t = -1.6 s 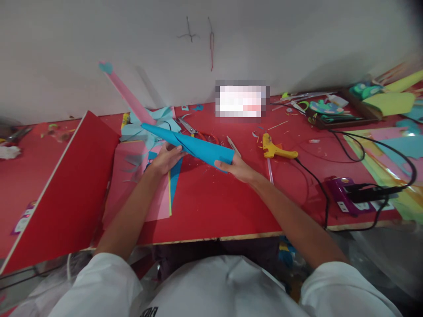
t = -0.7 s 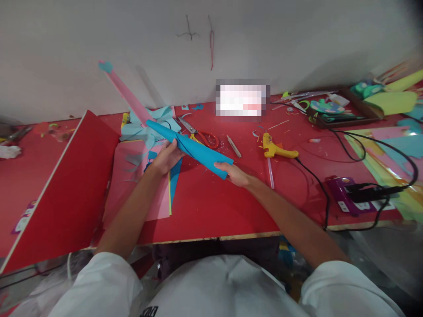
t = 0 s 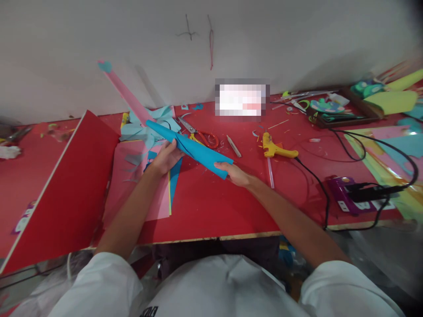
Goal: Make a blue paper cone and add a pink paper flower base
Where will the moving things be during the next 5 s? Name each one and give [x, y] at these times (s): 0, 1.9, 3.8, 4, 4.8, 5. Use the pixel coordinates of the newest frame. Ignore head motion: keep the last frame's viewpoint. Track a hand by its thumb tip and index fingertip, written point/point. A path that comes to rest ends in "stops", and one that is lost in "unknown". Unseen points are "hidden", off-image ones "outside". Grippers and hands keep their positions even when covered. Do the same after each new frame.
blue paper cone: [194, 149] [190, 148] [195, 152] [194, 152] [185, 138] [191, 139]
left hand: [176, 137]/[182, 140] [173, 134]/[179, 137] [179, 143]/[182, 141] [178, 142]/[181, 141] [169, 131]/[169, 134] [170, 131]/[174, 136]
right hand: [210, 162]/[209, 169] [205, 169]/[199, 158] unknown

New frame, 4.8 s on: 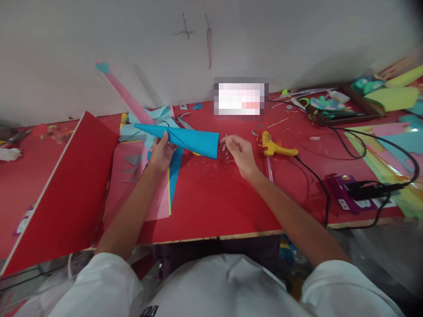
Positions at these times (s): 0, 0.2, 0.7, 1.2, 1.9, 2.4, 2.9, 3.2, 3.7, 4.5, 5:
blue paper cone: [184, 138] [190, 139] [207, 138] [202, 146] [181, 79] [171, 80] [177, 89] [172, 98] [178, 110] [177, 115] [183, 120]
scissors with yellow and red handles: [186, 125] [186, 125] [186, 125] [186, 125] [186, 125] [193, 139] [212, 135] [210, 140] [213, 149] [213, 152] [212, 153]
left hand: [167, 131]/[168, 135] [169, 132]/[173, 137] [200, 157]/[194, 148] [192, 152]/[195, 138] [200, 127]/[187, 104] [190, 119]/[176, 89] [184, 115]/[182, 95] [177, 117]/[175, 94] [183, 128]/[182, 107] [182, 126]/[177, 104] [188, 128]/[183, 113]
right hand: [225, 138]/[222, 146] [221, 142]/[225, 149] [237, 132]/[237, 140] [249, 131]/[241, 132] [194, 143]/[195, 136] [204, 139]/[209, 134] [223, 152]/[231, 145] [224, 155]/[237, 160] [225, 162]/[235, 158] [225, 167]/[232, 159] [224, 165]/[233, 161]

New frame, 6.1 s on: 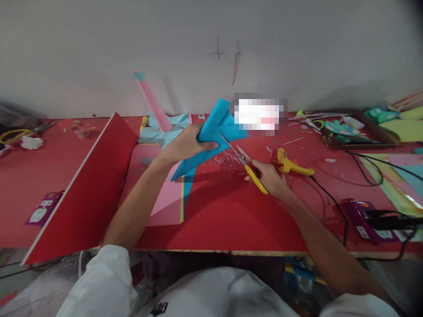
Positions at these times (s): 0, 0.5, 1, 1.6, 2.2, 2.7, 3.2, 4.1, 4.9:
blue paper cone: [209, 138] [210, 140] [209, 141] [211, 143] [212, 142] [209, 144] [208, 145] [211, 149] [210, 151]
left hand: [220, 146]/[216, 134] [224, 149]/[220, 139] [224, 146]/[219, 139] [225, 146]/[218, 145] [220, 139]/[215, 138] [219, 141]/[214, 141] [219, 142]/[212, 142] [220, 146]/[210, 148] [222, 148]/[210, 148]

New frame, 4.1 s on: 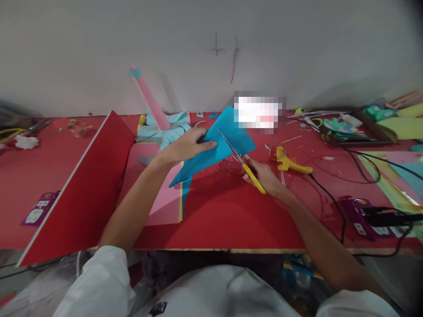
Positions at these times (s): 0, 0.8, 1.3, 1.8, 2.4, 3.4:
blue paper cone: [210, 147] [209, 149] [206, 153] [205, 155] [203, 160] [222, 162]
scissors with yellow and red handles: [243, 164] [244, 164] [243, 164] [242, 164] [243, 163] [258, 154]
left hand: [218, 144]/[208, 146] [221, 147]/[208, 146] [221, 149]/[209, 149] [221, 151]/[205, 150] [220, 151]/[204, 148] [220, 175]/[224, 151]
right hand: [238, 174]/[244, 171] [237, 175]/[248, 174] [236, 176]/[243, 171] [236, 176]/[242, 172] [237, 175]/[249, 174] [250, 159]/[253, 166]

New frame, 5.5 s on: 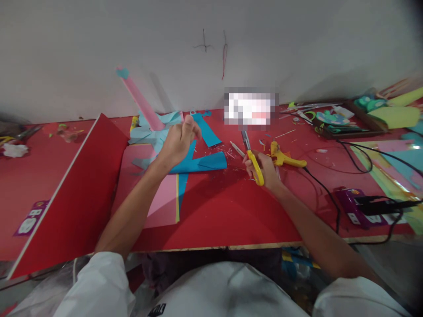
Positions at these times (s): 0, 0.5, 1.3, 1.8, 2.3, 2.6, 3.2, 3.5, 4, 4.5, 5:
blue paper cone: [200, 164] [206, 163] [206, 132] [205, 134] [203, 138] [206, 130] [203, 136] [206, 130] [207, 131] [206, 134] [205, 139]
scissors with yellow and red handles: hidden hidden [248, 152] [241, 157] stops
left hand: [192, 115]/[202, 137] [202, 176]/[211, 149] [204, 145]/[205, 123] unknown

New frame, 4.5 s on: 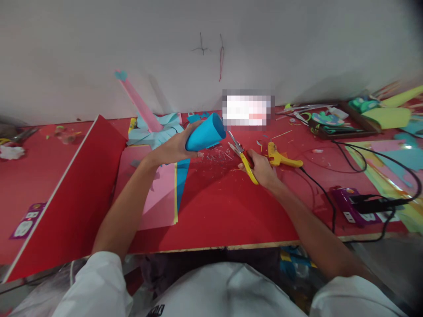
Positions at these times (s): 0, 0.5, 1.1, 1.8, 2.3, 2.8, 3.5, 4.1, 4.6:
blue paper cone: [204, 136] [203, 141] [202, 129] [203, 126] [203, 127] [207, 129] [206, 132] [201, 133] [198, 124]
left hand: [206, 155]/[206, 121] [203, 161]/[208, 131] [205, 144]/[201, 117] [201, 138]/[195, 109] [200, 138]/[198, 111] [202, 141]/[202, 116] [204, 148]/[205, 121] [208, 154]/[206, 126] [202, 138]/[192, 114]

